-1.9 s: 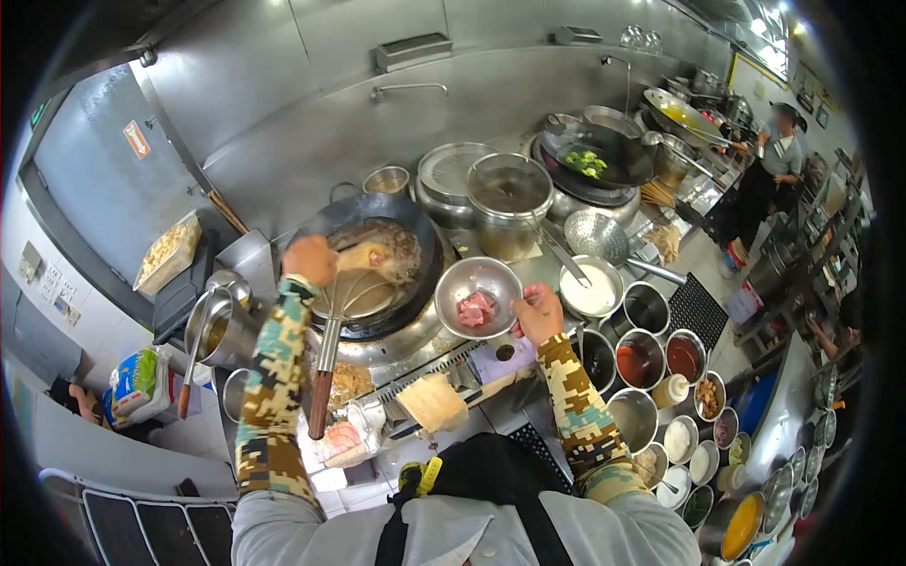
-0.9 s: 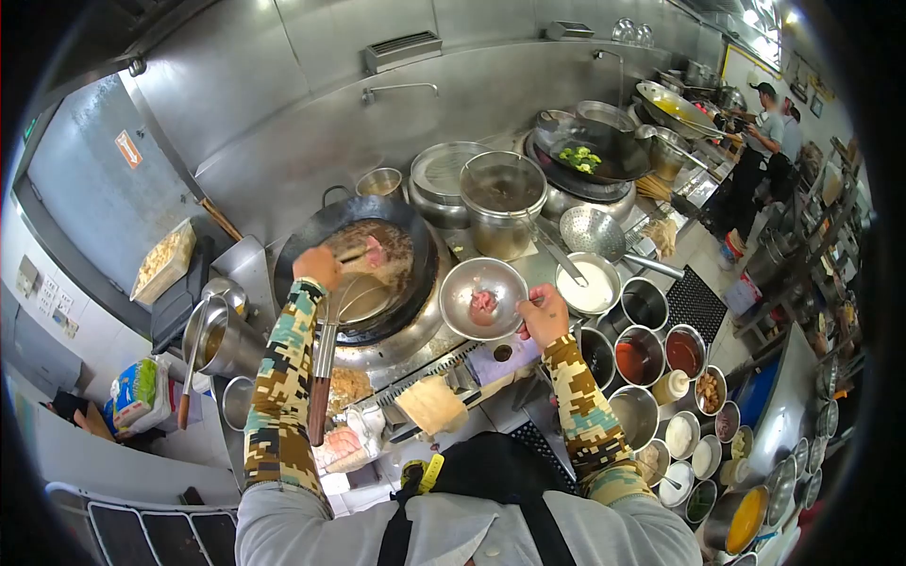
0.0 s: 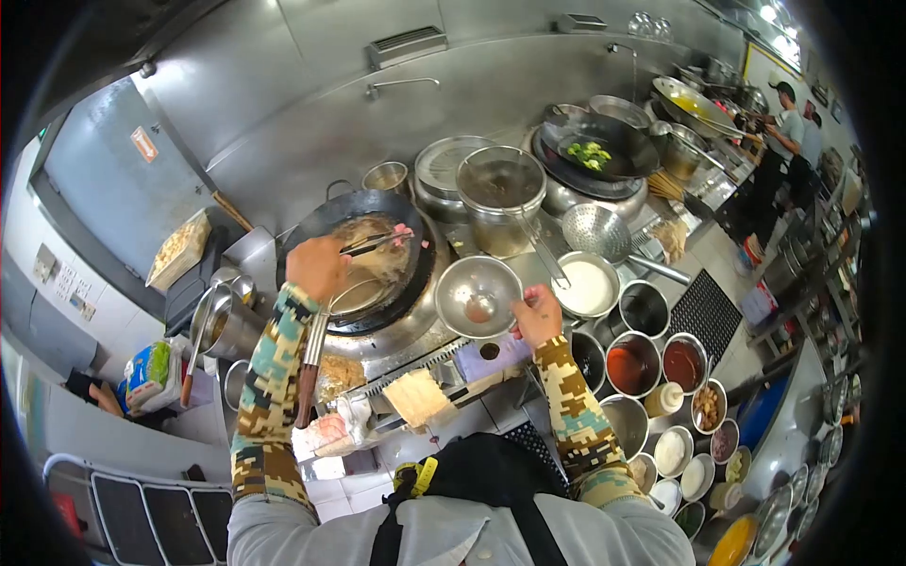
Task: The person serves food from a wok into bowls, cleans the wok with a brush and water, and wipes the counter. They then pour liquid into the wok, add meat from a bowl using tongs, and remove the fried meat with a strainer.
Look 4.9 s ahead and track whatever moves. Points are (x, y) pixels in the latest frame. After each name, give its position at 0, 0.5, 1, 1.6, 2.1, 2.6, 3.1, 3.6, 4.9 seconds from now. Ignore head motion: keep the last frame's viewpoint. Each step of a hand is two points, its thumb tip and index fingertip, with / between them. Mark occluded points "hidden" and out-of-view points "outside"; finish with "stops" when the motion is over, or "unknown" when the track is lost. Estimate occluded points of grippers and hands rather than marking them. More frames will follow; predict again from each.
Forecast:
small steel bowl: (478, 296) (491, 365) (448, 458) outside hidden hidden hidden hidden hidden
metal tongs: (368, 245) (260, 322) hidden hidden hidden hidden hidden hidden hidden
left hand: (350, 260)/(340, 253) (256, 351)/(275, 361) (235, 405)/(252, 408) (427, 562)/(438, 559) outside outside outside outside (424, 476)/(411, 451)
right hand: (513, 301)/(522, 294) (517, 381)/(526, 377) (447, 490)/(457, 486) outside unknown

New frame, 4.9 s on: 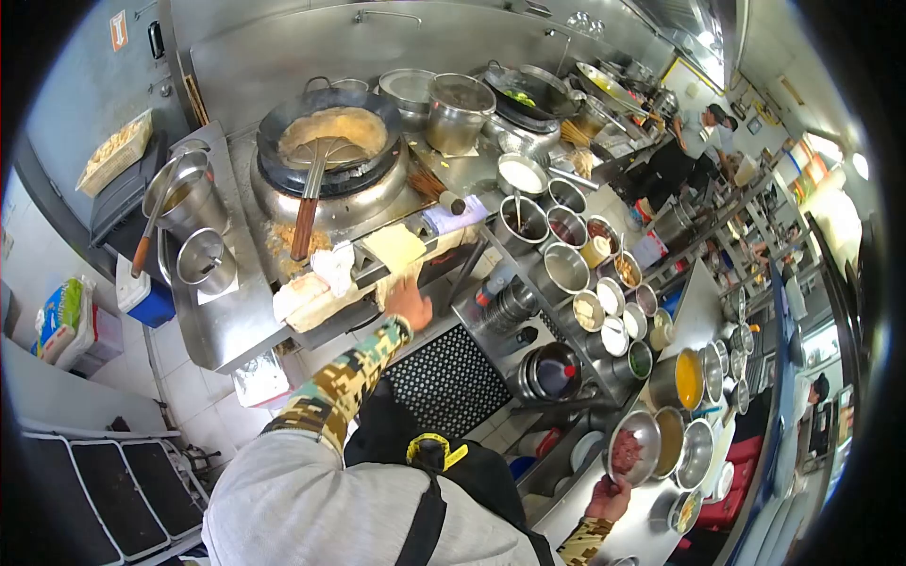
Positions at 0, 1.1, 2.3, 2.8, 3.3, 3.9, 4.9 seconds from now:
steel bowl of red meat: (633, 447) (436, 223) (410, 197) (424, 206) (389, 233) stops
left hand: (425, 303)/(407, 282) (398, 305)/(390, 297) (365, 213)/(397, 210) (324, 229)/(365, 219) (382, 288)/(385, 290) (412, 296)/(408, 292) (345, 395)/(348, 400)
right hand: (623, 481)/(620, 482) (467, 232)/(467, 235) (448, 204)/(447, 204) (453, 214)/(454, 217) (414, 240)/(414, 251) (458, 267)/(459, 274) (358, 342)/(363, 347)

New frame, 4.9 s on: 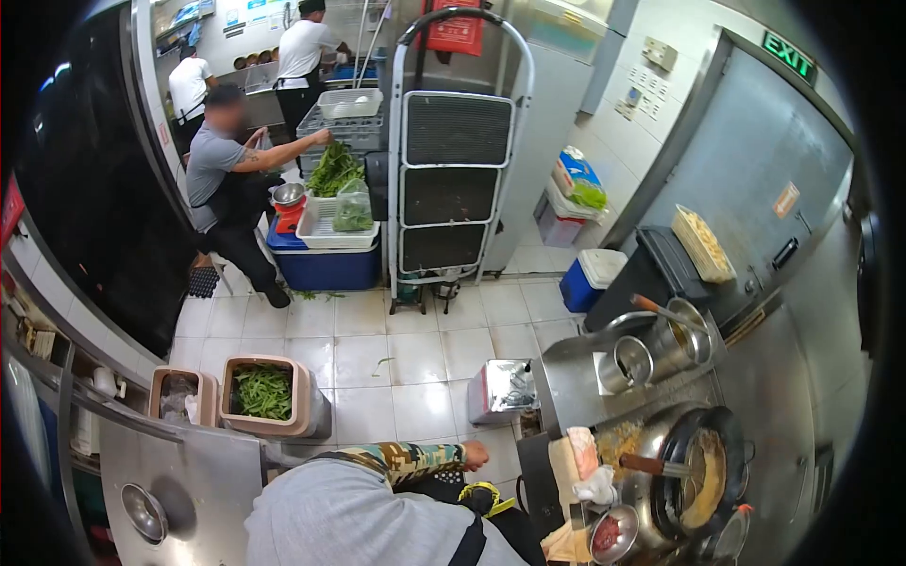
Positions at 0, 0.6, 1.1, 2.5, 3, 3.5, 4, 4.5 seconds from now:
wire skimmer with wooden handle: (675, 470) (675, 470) (675, 470) (676, 471) (693, 468) (676, 461) (693, 457) (675, 458)
left hand: (482, 467)/(476, 467) (388, 401)/(382, 406) (458, 452)/(453, 454) (638, 477)/(663, 465) (664, 474)/(693, 462) (648, 460)/(678, 455) (672, 453)/(698, 450) (643, 454)/(675, 449)
right hand: (534, 497)/(526, 499) (503, 455)/(496, 459) (514, 491)/(506, 493) outside outside outside outside outside

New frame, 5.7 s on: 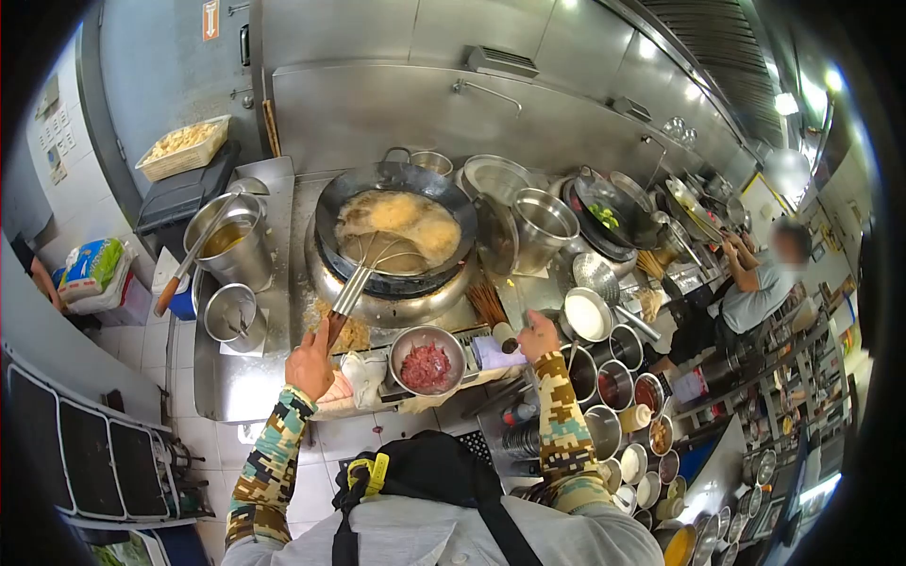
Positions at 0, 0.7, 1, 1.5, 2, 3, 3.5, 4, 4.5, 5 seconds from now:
wire skimmer with wooden handle: (354, 286) (355, 284) (353, 280) (345, 273) (354, 281) (360, 286) (350, 273) (362, 289) (355, 271) (368, 269)
round mesh strainer: (495, 235) (411, 221) (462, 171) (430, 216) (389, 201) (420, 200) (429, 199) (386, 205) (421, 191) (451, 199)
pale pink meat pieces: hidden hidden hidden hidden (390, 195) (415, 200) (423, 202) (379, 205) (419, 189) (451, 200)
left hand: (322, 361)/(322, 321) (313, 355)/(318, 314) (311, 352)/(314, 310) (306, 347)/(308, 308) (323, 363)/(320, 327) (334, 357)/(329, 317) (327, 347)/(323, 306) (339, 370)/(332, 328) (322, 341)/(321, 299) (336, 340)/(333, 297)
right hand: (531, 328)/(536, 306) (500, 286)/(493, 273) (522, 245)/(519, 238) (476, 278)/(473, 279) (429, 254)/(432, 255) (466, 251)/(468, 253) (466, 256)/(467, 256) (433, 252)/(437, 253) (466, 250)/(468, 252) (488, 269)/(490, 269)

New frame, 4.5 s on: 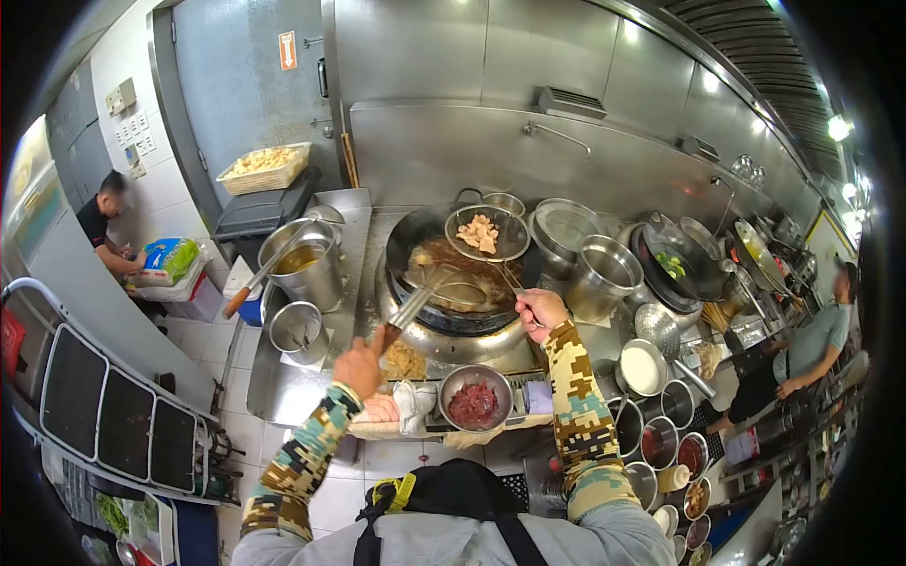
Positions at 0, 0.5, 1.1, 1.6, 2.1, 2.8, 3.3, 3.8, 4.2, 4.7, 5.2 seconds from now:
wire skimmer with wooden handle: (412, 306) (423, 304) (413, 318) (418, 320) (420, 322) (420, 307) (424, 319) stops
round mesh strainer: (487, 233) (517, 244) (453, 246) (458, 239) (434, 246) (460, 219) (478, 240) (461, 246) (463, 242) (526, 260) (501, 250)
pale pink meat pieces: (478, 233) (510, 245) (440, 247) (448, 240) (420, 245) (451, 218) (469, 244) (453, 245) (452, 240) (520, 258) (495, 250)
left hand: (374, 365)/(378, 327) (387, 366)/(390, 327) (369, 382)/(373, 344) (380, 383)/(379, 346) (381, 384)/(381, 345) (380, 354)/(383, 325) (388, 384)/(390, 342) (394, 378)/(400, 348) (488, 334)/(491, 325) (464, 330)/(472, 322) (442, 290)/(455, 286)
right hand: (520, 296)/(522, 297) (541, 315)/(542, 315) (492, 301)/(494, 301) (499, 294)/(501, 296) (485, 292)/(491, 298) (505, 290)/(506, 290) (526, 301)/(522, 300) (514, 299)/(518, 304) (515, 364)/(501, 355) (522, 436)/(530, 422) (523, 511)/(520, 510)

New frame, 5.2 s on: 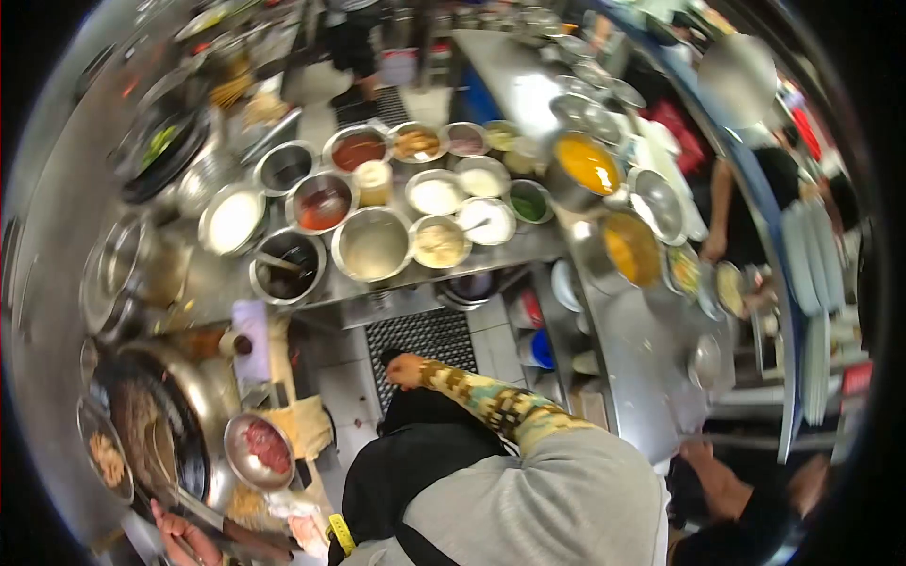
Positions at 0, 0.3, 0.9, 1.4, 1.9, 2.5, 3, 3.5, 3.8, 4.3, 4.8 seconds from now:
round mesh strainer: (105, 451) (103, 433) (111, 421) (102, 504) (106, 482) (130, 441) (128, 424) (106, 505) hidden outside (86, 497)
large steel colander bowl: (657, 205) (657, 205) (662, 211) (377, 185) (282, 235) (658, 208) (668, 205) hidden hidden hidden hidden
large steel mixing bowl: (586, 119) (586, 119) (586, 119) (586, 119) (586, 119) (586, 119) (586, 120) (439, 49) (61, 332) (116, 487) (89, 426)
pale pink meat pieces: (106, 458) (104, 441) (114, 429) (104, 512) (109, 489) (132, 452) (121, 428) (108, 516) hidden (122, 499) (91, 423)
left hand: (160, 519)/(152, 499) (128, 479)/(133, 468) (132, 478)/(124, 455) (187, 565)/(178, 551) (180, 551)/(169, 531) (151, 456)/(139, 443) (164, 478)/(151, 457) (194, 558)/(184, 548) outside outside (206, 549)/(194, 538)
right hand: (388, 376)/(389, 374) (632, 287)/(623, 297) (685, 229)/(681, 233) (466, 231)/(455, 226) (368, 246)/(372, 246) (676, 234)/(676, 243) (596, 145)/(596, 156) (512, 70)/(512, 78) (58, 310)/(73, 314) (124, 469)/(126, 467) (88, 412)/(94, 412)

